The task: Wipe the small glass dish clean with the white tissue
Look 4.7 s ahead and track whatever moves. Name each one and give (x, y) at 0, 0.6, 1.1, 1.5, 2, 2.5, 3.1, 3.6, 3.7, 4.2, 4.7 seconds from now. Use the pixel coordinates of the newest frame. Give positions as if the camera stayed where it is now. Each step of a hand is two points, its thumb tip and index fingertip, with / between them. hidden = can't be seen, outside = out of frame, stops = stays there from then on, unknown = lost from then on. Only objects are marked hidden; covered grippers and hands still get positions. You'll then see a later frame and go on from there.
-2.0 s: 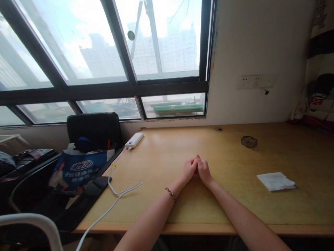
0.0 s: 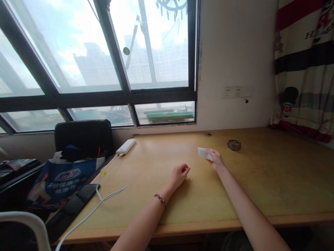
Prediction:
small glass dish: (234, 145) (234, 145) (234, 145) (231, 148) (172, 140) (149, 150) stops
white tissue: (205, 153) (198, 161) (192, 168) (191, 168) (191, 167) (190, 168) (191, 166) (191, 167) (190, 168) (188, 165) (149, 172)
left hand: (190, 169)/(189, 173) (234, 152)/(233, 156) (239, 154)/(239, 144) (236, 153)/(234, 152) (173, 147)/(174, 145) (149, 155)/(150, 154) (151, 153)/(150, 150) (188, 163)/(188, 167) (186, 163)/(187, 166) (185, 165)/(184, 163) (144, 168)/(142, 170)

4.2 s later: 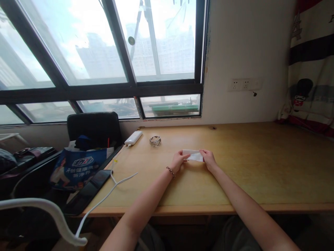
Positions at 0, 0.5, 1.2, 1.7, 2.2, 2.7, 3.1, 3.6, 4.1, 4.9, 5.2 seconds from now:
white tissue: (193, 155) (156, 160) (146, 163) (144, 163) (144, 163) (144, 163) (144, 163) (144, 163) (144, 163) (151, 158) (185, 152)
left hand: (190, 155)/(189, 153) (151, 156)/(149, 158) (151, 176)/(153, 165) (183, 149)/(187, 150) (193, 151)/(194, 158) (192, 152)/(194, 159) (193, 153)/(197, 157) (193, 152)/(197, 158) (194, 152)/(196, 159) (170, 151)/(164, 147) (189, 158)/(191, 151)
right hand: (200, 150)/(198, 154) (198, 153)/(198, 155) (199, 153)/(199, 154) (194, 149)/(192, 160) (191, 150)/(187, 158) (191, 152)/(189, 161) (191, 151)/(189, 162) (192, 152)/(189, 162) (192, 152)/(190, 162) (202, 147)/(196, 157) (204, 147)/(198, 157)

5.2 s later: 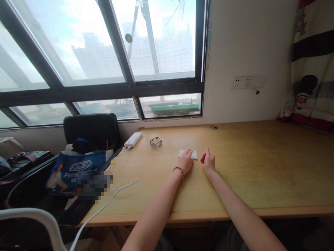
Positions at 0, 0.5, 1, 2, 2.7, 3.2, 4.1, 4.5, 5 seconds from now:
small glass dish: (156, 143) (156, 143) (156, 143) (156, 143) (156, 143) (156, 143) (156, 143) (157, 142) (181, 143)
white tissue: (188, 154) (188, 154) (197, 156) (194, 155) (191, 155) (195, 155) (195, 155) (196, 155) (199, 149)
left hand: (192, 159)/(194, 152) (189, 157)/(191, 157) (194, 154)/(193, 154) (192, 152)/(191, 153) (182, 147)/(194, 147) (192, 153)/(194, 151) (193, 156)/(192, 153) (160, 144)/(158, 142) (184, 152)/(184, 151)
right hand: (208, 148)/(202, 158) (208, 149)/(203, 157) (201, 149)/(197, 152) (198, 152)/(201, 149) (195, 153)/(198, 146) (202, 150)/(202, 149) (200, 151)/(200, 151) (200, 151)/(199, 151) (203, 147)/(201, 146)

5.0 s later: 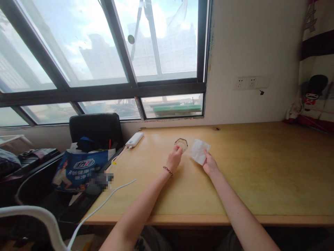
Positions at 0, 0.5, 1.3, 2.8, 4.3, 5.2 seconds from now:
small glass dish: (181, 145) (197, 153) (190, 153) (194, 159) stops
white tissue: (199, 151) (200, 155) (197, 159) (197, 166) (198, 162) (195, 161)
left hand: (184, 154)/(183, 153) (193, 158)/(189, 151) (190, 157)/(186, 155) (190, 156)/(194, 157) stops
right hand: (203, 150)/(202, 148) (201, 153)/(200, 149) (198, 154)/(198, 149) (198, 156)/(197, 160) (200, 154)/(199, 156) (196, 155)/(196, 158)

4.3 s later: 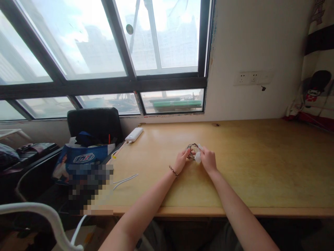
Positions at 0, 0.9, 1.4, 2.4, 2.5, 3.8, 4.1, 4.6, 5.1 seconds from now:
left hand: (190, 149)/(194, 151) (190, 150)/(194, 150) (188, 150)/(193, 157) (190, 151)/(194, 155) (188, 149)/(193, 157) (188, 150)/(195, 158) (192, 153)/(195, 157) (190, 152)/(193, 162) (195, 157)/(196, 154)
right hand: (200, 149)/(199, 151) (196, 150)/(195, 153) (194, 154)/(193, 154) (198, 150)/(197, 149) (197, 151)/(195, 149) (196, 152)/(196, 154) (198, 151)/(198, 154) (195, 153)/(192, 152) unknown

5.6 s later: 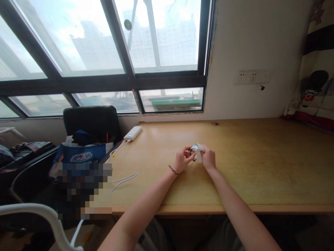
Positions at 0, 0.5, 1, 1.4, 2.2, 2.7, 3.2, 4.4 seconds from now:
small glass dish: (194, 152) (199, 150) (196, 149) (201, 147) (193, 152) (202, 148) (200, 150) (197, 150)
white tissue: (198, 153) (201, 150) (199, 152) (204, 147) (191, 151) (197, 152) (188, 149) (189, 145)
right hand: (201, 149)/(199, 147) (204, 149)/(202, 148) (197, 150)/(195, 148) (201, 147)/(201, 145) (194, 152)/(194, 146) (205, 146)/(204, 148) (201, 147)/(201, 148) (200, 146)/(198, 146)

